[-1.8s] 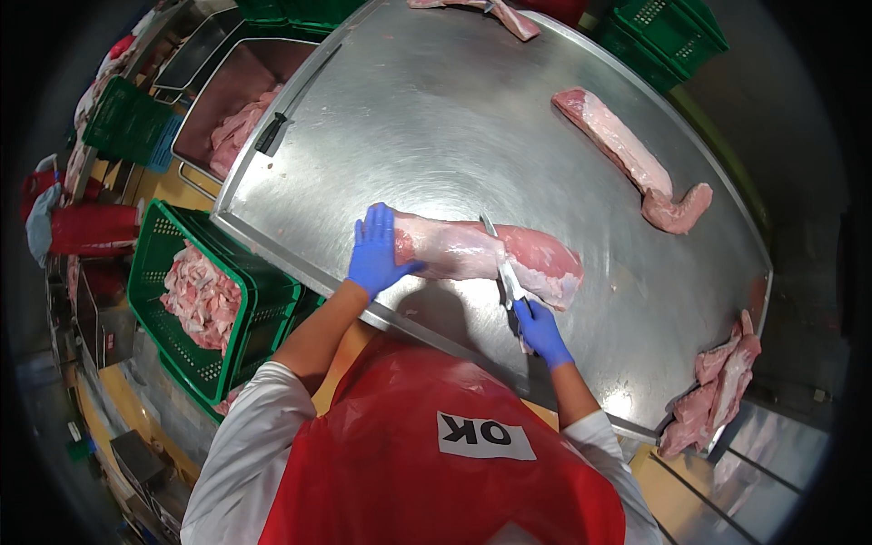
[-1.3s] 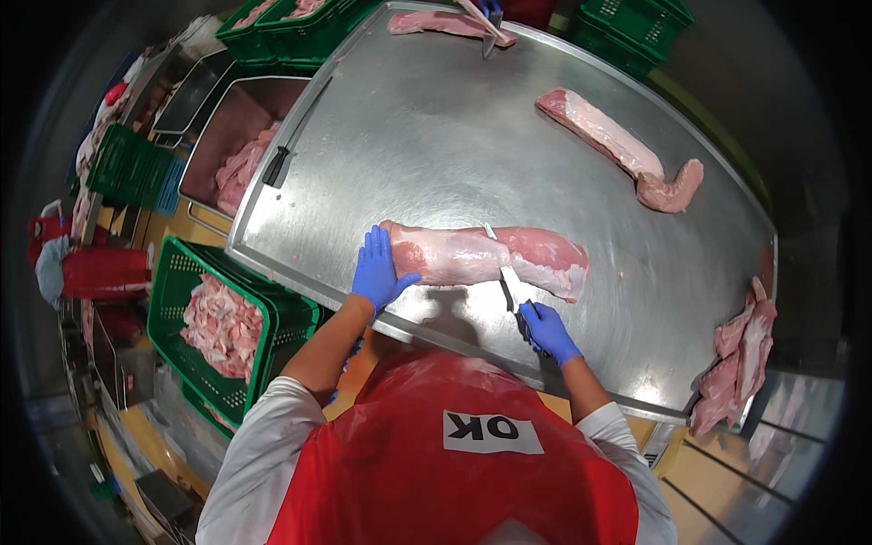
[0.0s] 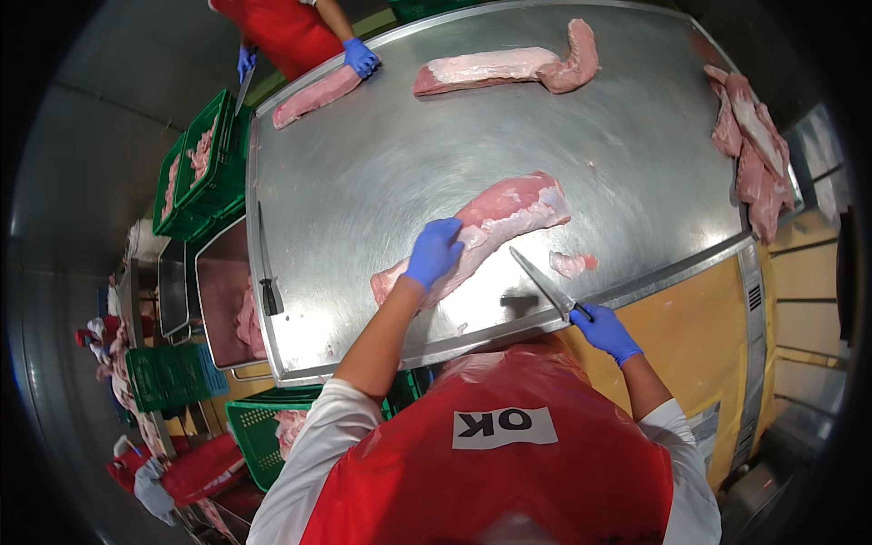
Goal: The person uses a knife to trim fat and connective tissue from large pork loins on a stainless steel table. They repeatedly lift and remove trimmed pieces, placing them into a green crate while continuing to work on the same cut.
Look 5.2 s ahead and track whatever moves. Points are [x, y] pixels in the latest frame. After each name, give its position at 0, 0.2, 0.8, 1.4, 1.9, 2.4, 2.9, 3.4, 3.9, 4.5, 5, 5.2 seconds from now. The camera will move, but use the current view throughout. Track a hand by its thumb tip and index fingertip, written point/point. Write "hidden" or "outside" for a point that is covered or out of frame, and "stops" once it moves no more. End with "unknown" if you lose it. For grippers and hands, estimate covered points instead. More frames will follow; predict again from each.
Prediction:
black-handled trimming knife: [552, 290] [566, 277] [493, 259] [478, 251] [477, 255] [475, 257] [472, 259] [467, 261] [461, 259] [452, 261] stops
wide strip of silverskin: hidden hidden [457, 230] [465, 227] [463, 229] [460, 228] [458, 231] [449, 231] [440, 233] [425, 234] [415, 232] [413, 233]
left hand: [458, 244]/[454, 227] [472, 246]/[469, 230] [457, 233]/[458, 227] [458, 220]/[470, 211] [458, 215]/[470, 209] [455, 214]/[468, 211] [455, 213]/[464, 212] [449, 208]/[454, 208] [445, 206]/[448, 205] [428, 203]/[435, 198] [421, 198]/[423, 195] [421, 199]/[424, 196]
right hand: [572, 315]/[576, 313] [580, 308]/[580, 311] [512, 273]/[513, 280] [487, 259]/[497, 272] [485, 265]/[497, 279] [485, 271]/[495, 282] [481, 269]/[490, 273] [480, 272]/[490, 274] [471, 269]/[484, 270] [467, 274]/[482, 275] stops

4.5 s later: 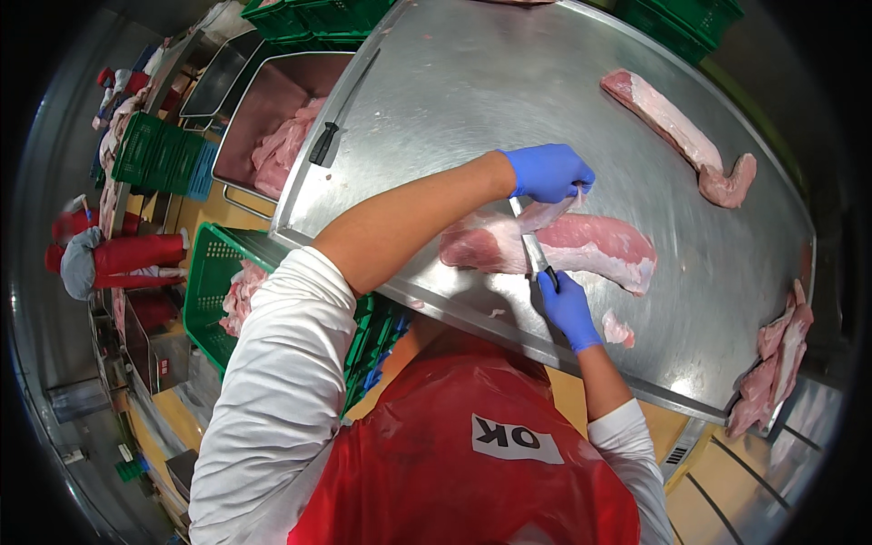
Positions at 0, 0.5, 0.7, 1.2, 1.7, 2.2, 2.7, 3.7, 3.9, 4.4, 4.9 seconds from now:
black-handled trimming knife: [533, 249] [528, 245] [526, 246] [518, 241] [516, 239] [511, 240] [483, 225] [530, 267] [531, 265] [519, 260] [610, 268]
wide strip of silverskin: [545, 214] [541, 206] [540, 206] [527, 197] [512, 189] [501, 183] [462, 175] [248, 146] [185, 194] hidden hidden
left hand: [572, 193]/[579, 193] [573, 184]/[575, 183] [576, 187]/[578, 186] [556, 169]/[563, 168] [537, 156]/[544, 155] [527, 147]/[536, 145] [485, 125]/[496, 124] [211, 117]/[220, 104] [125, 179]/[131, 158] [221, 325]/[213, 313] [445, 291]/[447, 275]
right hand: [540, 272]/[545, 281] [536, 272]/[546, 282] [532, 274]/[541, 283] [525, 265]/[529, 273] [528, 270]/[538, 273] [524, 269]/[535, 272] [488, 250]/[499, 258] [531, 307]/[530, 322] [532, 304]/[532, 319] [528, 306]/[532, 304] [606, 302]/[604, 315]

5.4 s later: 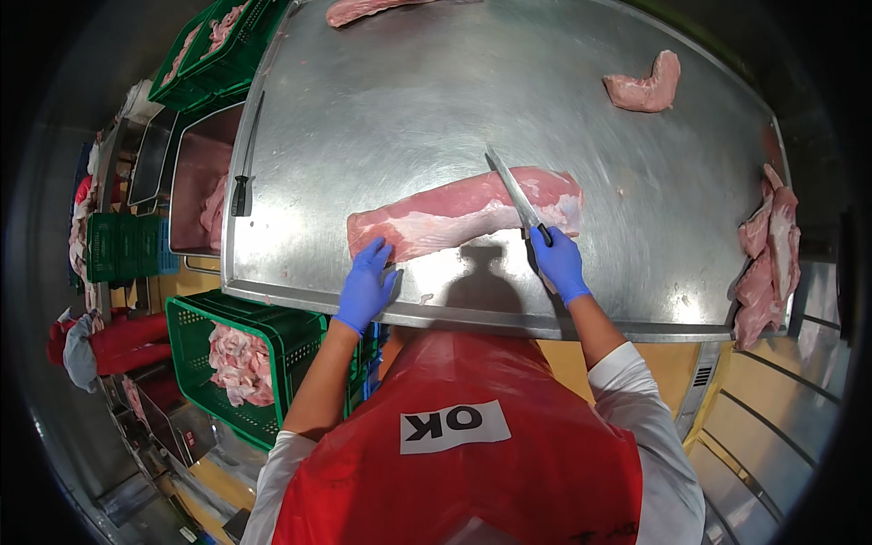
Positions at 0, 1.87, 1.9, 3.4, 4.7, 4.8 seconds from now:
black-handled trimming knife: [520, 202] [491, 206] [493, 210] [532, 198] [487, 224] [484, 223]
left hand: [397, 273]/[391, 248] [434, 271]/[431, 233] [434, 271]/[431, 233] [479, 230]/[479, 206] [487, 200]/[484, 198] [496, 187]/[493, 186]
right hand: [536, 232]/[543, 240] [513, 237]/[519, 239] [516, 242]/[522, 244] [541, 233]/[543, 243] [497, 242]/[507, 245] [502, 249]/[512, 253]

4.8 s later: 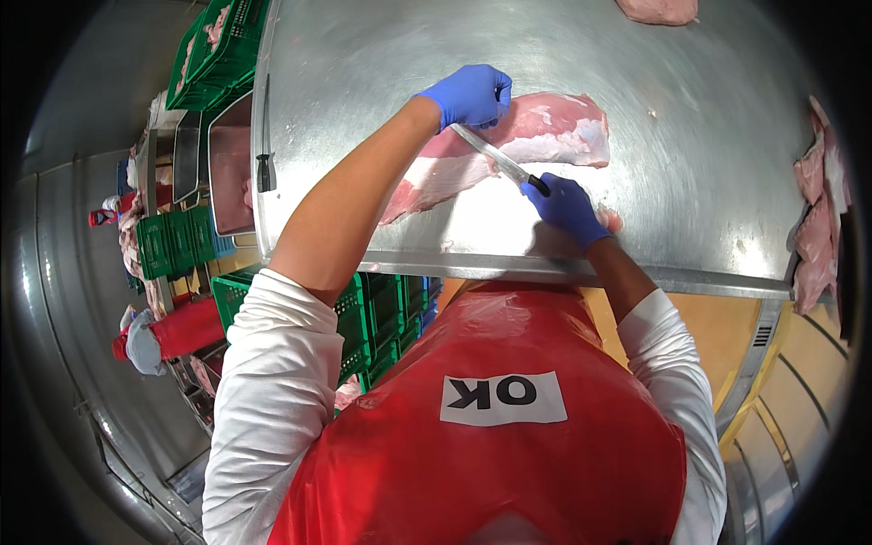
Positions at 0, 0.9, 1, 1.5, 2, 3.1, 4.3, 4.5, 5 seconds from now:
black-handled trimming knife: [501, 161] [516, 158] [511, 164] [510, 164] [504, 163] [488, 167] [485, 184] [473, 181] [464, 183]
narrow strip of fat and sinew: hidden hidden hidden [496, 143] [496, 144] [474, 144] [456, 149] [453, 149] [444, 151]
left hand: [499, 119]/[496, 119] [484, 141]/[493, 142] [485, 142]/[495, 142] [488, 143]/[499, 144] [491, 142]/[498, 142] [485, 132]/[486, 131] [471, 127]/[478, 128] stops
right hand: [523, 187]/[538, 191] [532, 182]/[544, 190] [526, 185]/[539, 191] [518, 179]/[533, 183] [508, 177]/[523, 183] [496, 182]/[514, 188] [498, 210]/[517, 216] [482, 200]/[500, 208] [475, 204]/[496, 213]

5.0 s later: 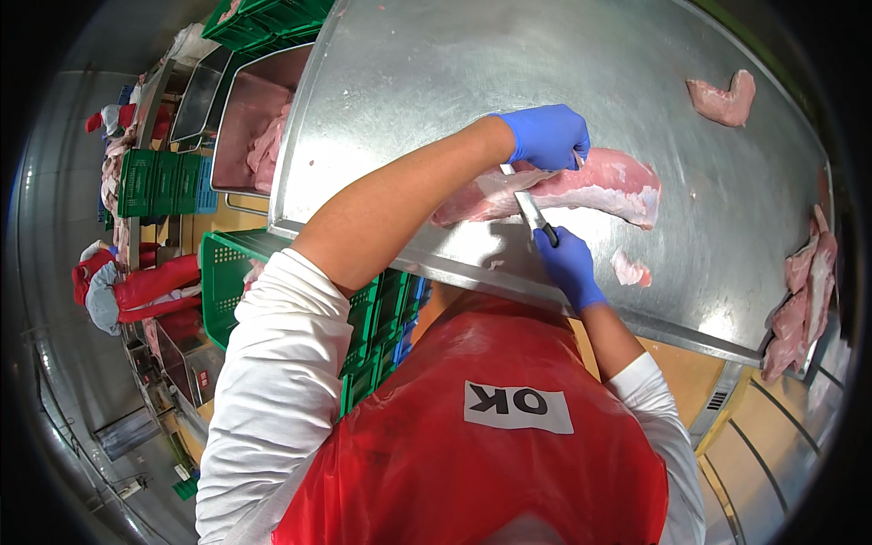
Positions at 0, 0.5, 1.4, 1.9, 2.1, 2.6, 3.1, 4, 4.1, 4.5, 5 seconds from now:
black-handled trimming knife: [527, 208] [522, 205] [512, 198] [499, 195] [515, 210] [489, 207] [478, 209] [478, 226] [457, 218] [411, 198] [530, 201]
narrow strip of fat and sinew: [541, 176] [532, 173] [512, 170] [501, 167] [494, 167] [482, 165] [457, 165] [319, 185] [317, 188] [157, 251] [211, 338]
left hand: [572, 163]/[574, 164] [567, 161]/[568, 158] [552, 146]/[557, 147] [544, 140]/[551, 139] [539, 142]/[546, 141] [521, 131]/[522, 131] [492, 124]/[501, 121] [291, 148]/[306, 142] [286, 141]/[304, 133] [70, 243]/[75, 217] [185, 346]/[182, 335]
right hand: [536, 232]/[547, 245] [530, 224]/[543, 237] [522, 217]/[535, 224] [507, 214]/[519, 221] [527, 234]/[539, 241] [495, 226]/[507, 239] [482, 232]/[497, 243] [490, 261]/[504, 271] [464, 244]/[481, 253] [432, 218]/[445, 231] [540, 239]/[544, 255]

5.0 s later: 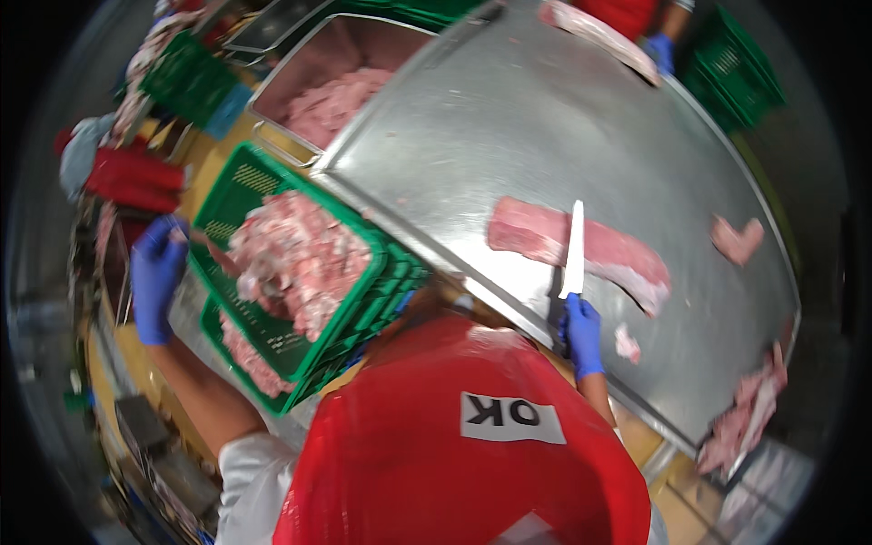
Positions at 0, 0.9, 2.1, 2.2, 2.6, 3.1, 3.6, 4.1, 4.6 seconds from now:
black-handled trimming knife: [574, 262] [645, 381] [649, 354] [648, 349] [651, 317] [641, 338] [667, 293] [666, 275] [650, 315]
large pork loin: [583, 245] [598, 253] [589, 248] [583, 246] [591, 248] [587, 249] [593, 235] [598, 233] [607, 216]
left hand: [176, 242]/[177, 228] [560, 284]/[585, 256] [547, 257]/[542, 253] [516, 261]/[512, 258] [506, 254]/[507, 249] [522, 251]/[523, 257] [529, 190]/[529, 196] [550, 193]/[550, 200] [615, 265]/[618, 262]
right hand: [570, 296]/[565, 310] [625, 400]/[613, 408] [632, 375]/[623, 384] [632, 371]/[624, 378] [636, 344]/[640, 341] [627, 371]/[631, 364] [659, 323]/[657, 320] [653, 293]/[650, 298] [642, 332]/[637, 334]

